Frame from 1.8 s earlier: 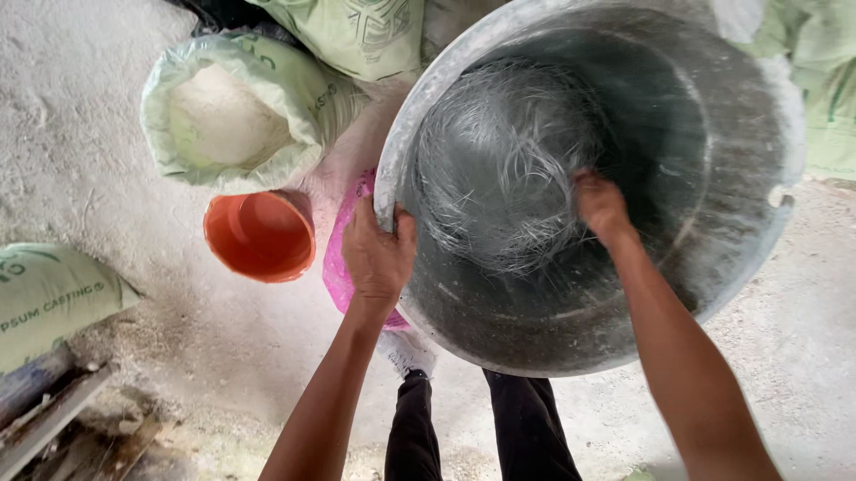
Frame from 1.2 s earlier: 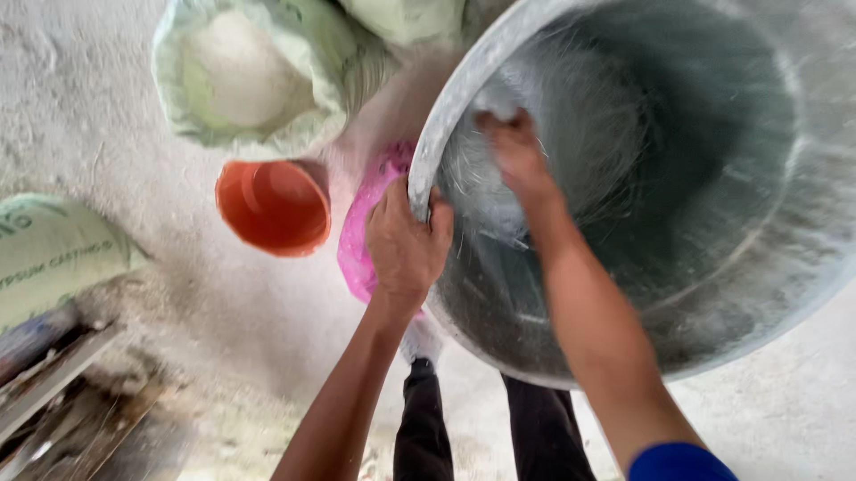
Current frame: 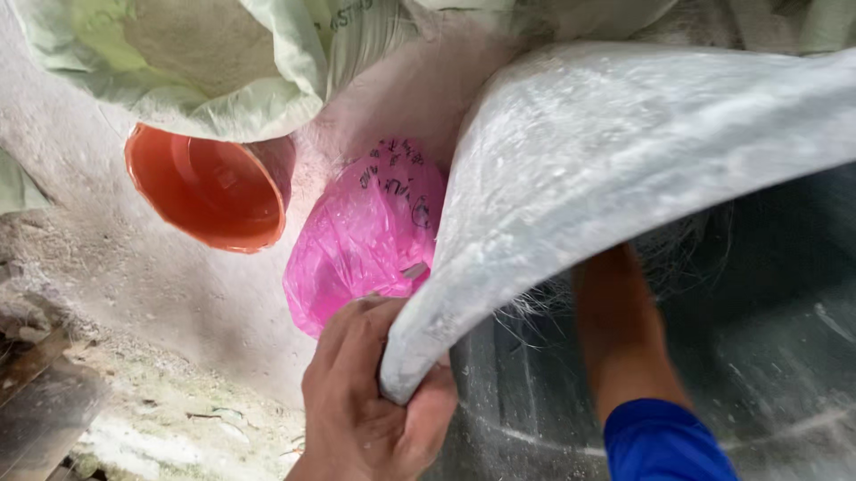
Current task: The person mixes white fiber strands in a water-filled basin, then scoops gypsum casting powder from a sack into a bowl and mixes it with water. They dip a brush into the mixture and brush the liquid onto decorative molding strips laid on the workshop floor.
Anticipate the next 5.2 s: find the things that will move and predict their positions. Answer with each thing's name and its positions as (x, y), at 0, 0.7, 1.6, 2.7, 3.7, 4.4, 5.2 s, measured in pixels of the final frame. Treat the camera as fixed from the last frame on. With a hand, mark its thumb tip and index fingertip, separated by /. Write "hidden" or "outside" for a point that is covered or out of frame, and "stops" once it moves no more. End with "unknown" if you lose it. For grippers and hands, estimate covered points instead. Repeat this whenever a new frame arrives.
large gray plastic bin: (642, 267) (775, 398) (752, 398) stops
bunch of white fiber strands: (629, 267) (689, 288) (698, 340) (674, 344) (702, 408) (667, 379) (596, 416)
left hand: (432, 356)/(416, 307) (458, 330)/(383, 269) outside outside outside outside outside
right hand: (529, 161)/(554, 128) (689, 282)/(722, 229) (617, 298)/(692, 198) (617, 304)/(671, 206) (747, 271)/(803, 248) (661, 312)/(690, 274) (764, 298)/(851, 239)

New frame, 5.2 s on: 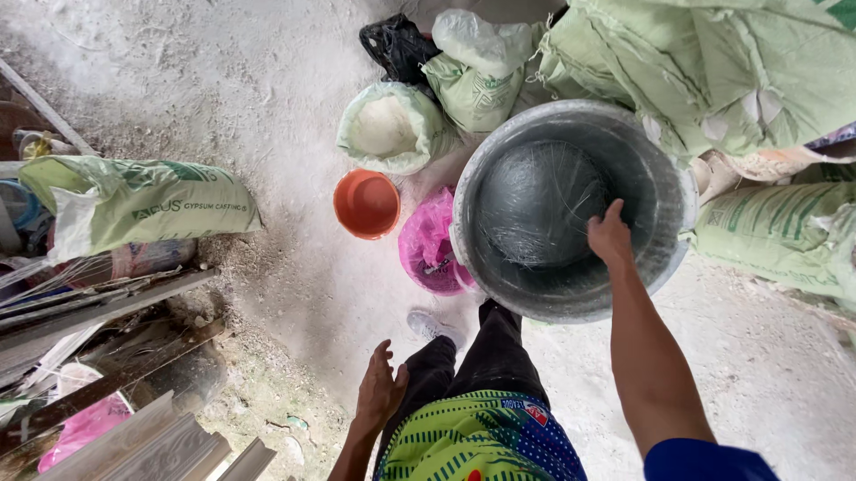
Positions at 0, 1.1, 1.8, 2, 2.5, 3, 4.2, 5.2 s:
open green sack of gypsum powder: (391, 128) (391, 128) (391, 128) (391, 128) (391, 128) (391, 128) (391, 164) (388, 165)
left hand: (405, 366)/(385, 340) (239, 439)/(242, 448) (194, 290)/(191, 280) (153, 200)/(152, 209) (229, 83)/(220, 84) (311, 61)/(329, 33) (344, 150)/(362, 111) (354, 182)/(367, 177)
right hand: (591, 207)/(621, 190) (418, 327)/(440, 313) (349, 256)/(367, 252) (348, 229)/(365, 229) (327, 301)/(328, 301) (362, 221)/(350, 218) (367, 189)/(371, 204) (414, 168)/(423, 176)

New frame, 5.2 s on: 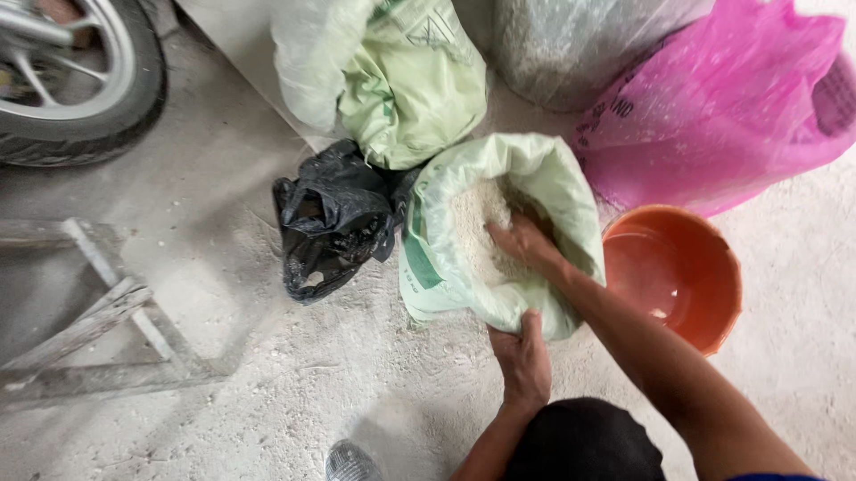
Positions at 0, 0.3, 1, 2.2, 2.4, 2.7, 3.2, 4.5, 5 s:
left hand: (531, 314)/(511, 300) (532, 309)/(516, 286) (545, 312)/(524, 286) (549, 317)/(540, 308) (544, 320)/(533, 305) (547, 316)/(531, 298) (550, 285)/(508, 264) (545, 309)/(524, 291) (552, 304)/(517, 283)
right hand: (483, 226)/(490, 224) (464, 253)/(463, 262) (574, 214)/(536, 210) (573, 217)/(572, 221) (462, 216)/(474, 221) (478, 251)/(469, 263) (545, 235)/(526, 226) (460, 230)/(456, 224) (497, 251)/(481, 257)

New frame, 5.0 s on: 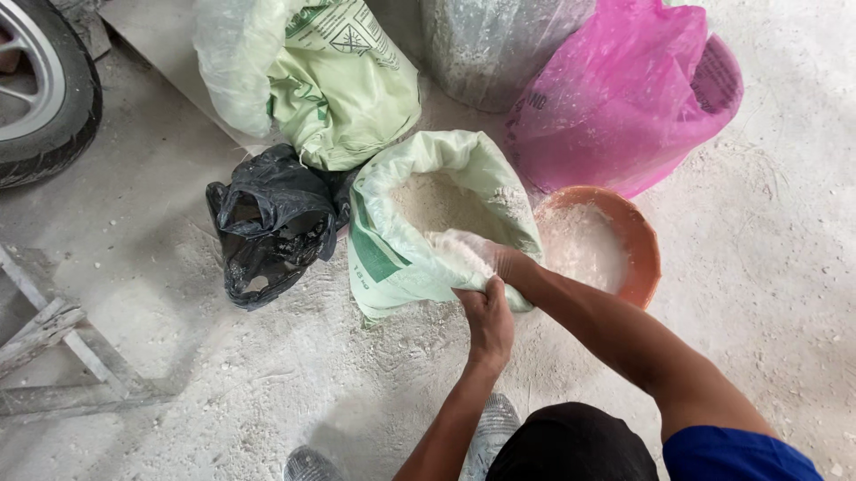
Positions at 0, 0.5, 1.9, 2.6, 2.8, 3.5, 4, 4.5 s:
left hand: (494, 280)/(464, 266) (491, 271)/(456, 257) (494, 293)/(489, 284) (493, 282)/(475, 269) (491, 281)/(475, 267) (491, 282)/(476, 272) (476, 266)/(459, 258) (488, 290)/(481, 276)
right hand: (445, 241)/(432, 248) (569, 206)/(548, 205) (431, 227)/(432, 214) (490, 204)/(457, 214) (564, 204)/(527, 203) (595, 241)/(579, 238) (579, 258)/(583, 236) (401, 199)/(404, 193)

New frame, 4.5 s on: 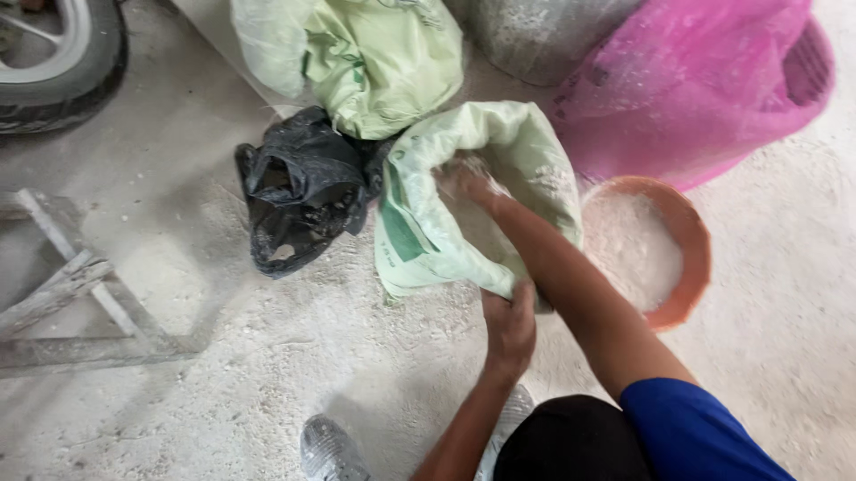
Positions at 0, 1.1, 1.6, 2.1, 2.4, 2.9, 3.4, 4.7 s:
left hand: (522, 282)/(515, 265) (529, 267)/(511, 252) (533, 269)/(506, 244) (540, 257)/(519, 241) (550, 250)/(522, 237) (551, 271)/(533, 257) (538, 282)/(511, 268) (299, 219)/(248, 206)
right hand: (433, 175)/(437, 168) (589, 211)/(570, 201) (630, 242)/(622, 230) (642, 255)/(657, 241) (637, 218)/(644, 203) (460, 205)/(462, 192) (478, 229)/(468, 232) (386, 199)/(392, 201)

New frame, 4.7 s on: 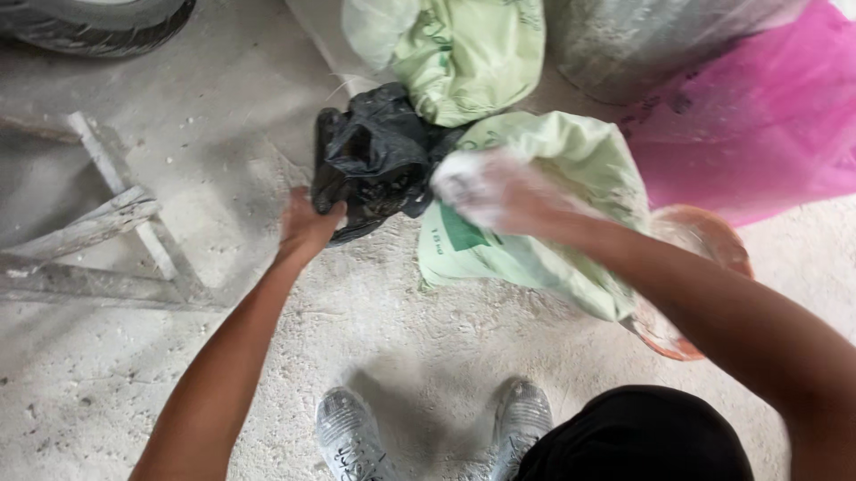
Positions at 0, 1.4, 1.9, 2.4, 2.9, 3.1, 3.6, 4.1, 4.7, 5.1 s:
open green sack of gypsum powder: (535, 214) (535, 214) (535, 214) (535, 214) (518, 203) (510, 174) (487, 224) stops
orange plastic bowl: (687, 281) (687, 281) (687, 281) (687, 281) (687, 281) (687, 281) (662, 307) (647, 369) outside hidden
black plastic bag: (374, 160) (387, 156) (377, 194) (377, 194) (377, 194) (377, 194) (377, 194) (377, 194) (377, 194) hidden
left hand: (352, 194)/(302, 172) (380, 184)/(348, 175) (490, 235)/(461, 203) (576, 367)/(607, 319) (591, 303)/(579, 282) (516, 258)/(515, 250) (625, 345)/(583, 302) (588, 365)/(569, 342) outside unknown
right hand: (455, 192)/(456, 194) (365, 116)/(359, 130) (606, 164)/(615, 177) (666, 269)/(663, 279) (586, 167)/(590, 169) (607, 129)/(618, 137) (706, 263)/(729, 256) (713, 350)/(714, 356) outside unknown

